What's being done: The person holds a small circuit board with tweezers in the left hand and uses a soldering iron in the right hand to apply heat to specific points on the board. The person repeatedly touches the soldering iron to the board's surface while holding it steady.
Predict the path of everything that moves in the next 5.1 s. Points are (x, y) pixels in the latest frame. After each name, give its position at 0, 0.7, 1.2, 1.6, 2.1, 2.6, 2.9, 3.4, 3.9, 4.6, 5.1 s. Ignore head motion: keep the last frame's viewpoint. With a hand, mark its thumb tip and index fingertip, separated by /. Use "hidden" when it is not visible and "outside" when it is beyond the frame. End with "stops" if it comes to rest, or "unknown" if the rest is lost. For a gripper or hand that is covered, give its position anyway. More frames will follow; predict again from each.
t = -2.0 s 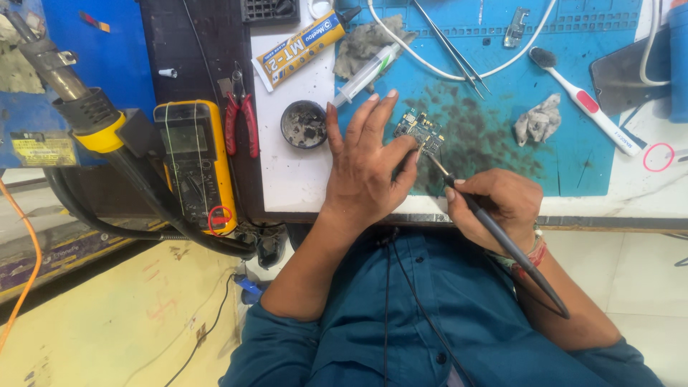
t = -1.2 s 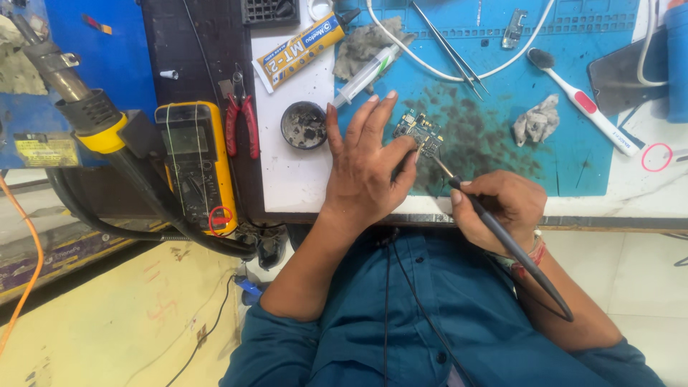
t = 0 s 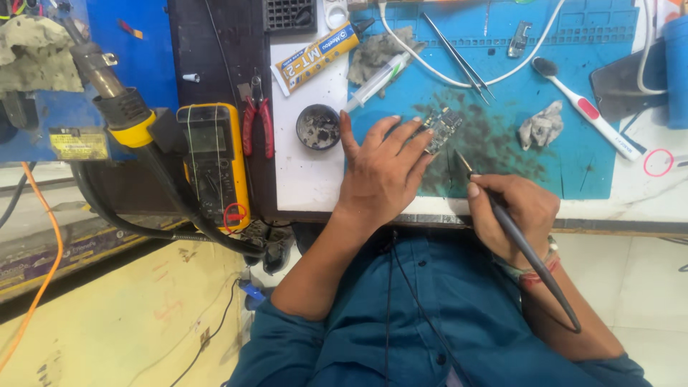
small circuit board: (441, 129) (429, 143) stops
soldering iron: (507, 225) (495, 235) (522, 232) (508, 213) (502, 213) (499, 218) (499, 214) stops
left hand: (429, 159)/(429, 133) (426, 167)/(423, 142) (424, 172)/(421, 151) (422, 169)/(420, 152) (425, 169)/(424, 151) stops
right hand: (476, 183)/(479, 178) (472, 207)/(465, 198) (485, 191)/(490, 181) (478, 179)/(486, 173) (469, 177)/(482, 169) (466, 184)/(481, 178) (466, 184)/(482, 180) (462, 184)/(477, 178) stops

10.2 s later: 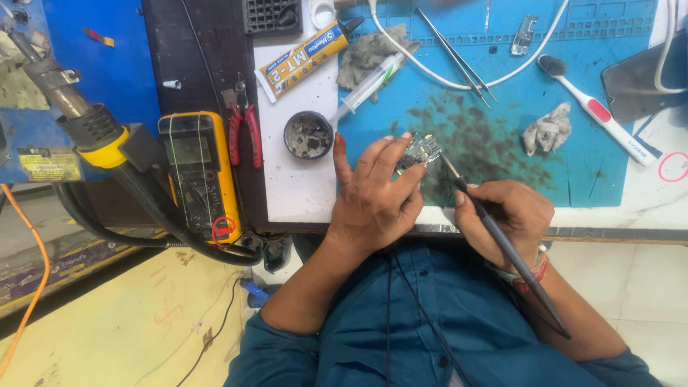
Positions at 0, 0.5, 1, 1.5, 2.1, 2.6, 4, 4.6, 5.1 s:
soldering iron: (495, 228) (495, 230) (495, 230) (523, 265) (497, 232) (491, 231) (492, 231) (491, 230) (479, 237)
left hand: (415, 184)/(421, 167) (415, 183)/(421, 165) (415, 184)/(421, 166) (502, 226)/(537, 205) (432, 190)/(433, 175) (426, 180)/(425, 168) stops
right hand: (461, 193)/(477, 190) (462, 194)/(476, 192) (460, 196)/(475, 192) (461, 191)/(478, 190) (462, 198)/(477, 192) (457, 198)/(472, 194) (457, 196)/(474, 194) (458, 198)/(473, 195) (450, 202)/(463, 198)

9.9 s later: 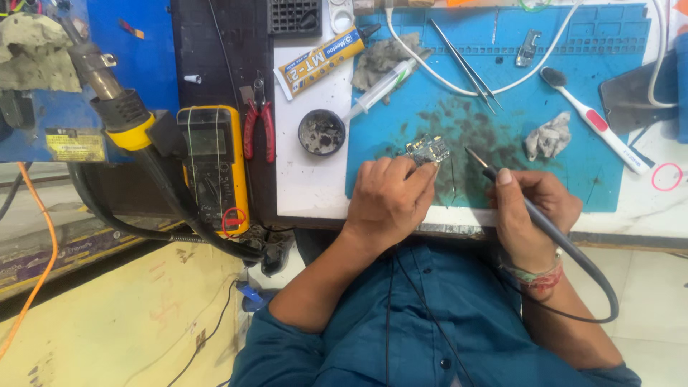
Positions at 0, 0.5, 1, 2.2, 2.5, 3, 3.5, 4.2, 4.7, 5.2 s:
soldering iron: (541, 219) (487, 244) (562, 230) (532, 244) (566, 238) (505, 231) stops
right hand: (504, 175)/(503, 180) (479, 227)/(462, 208) (531, 187)/(521, 191) (498, 218)/(507, 196) (510, 197)/(507, 196) (468, 197)/(481, 189) stops

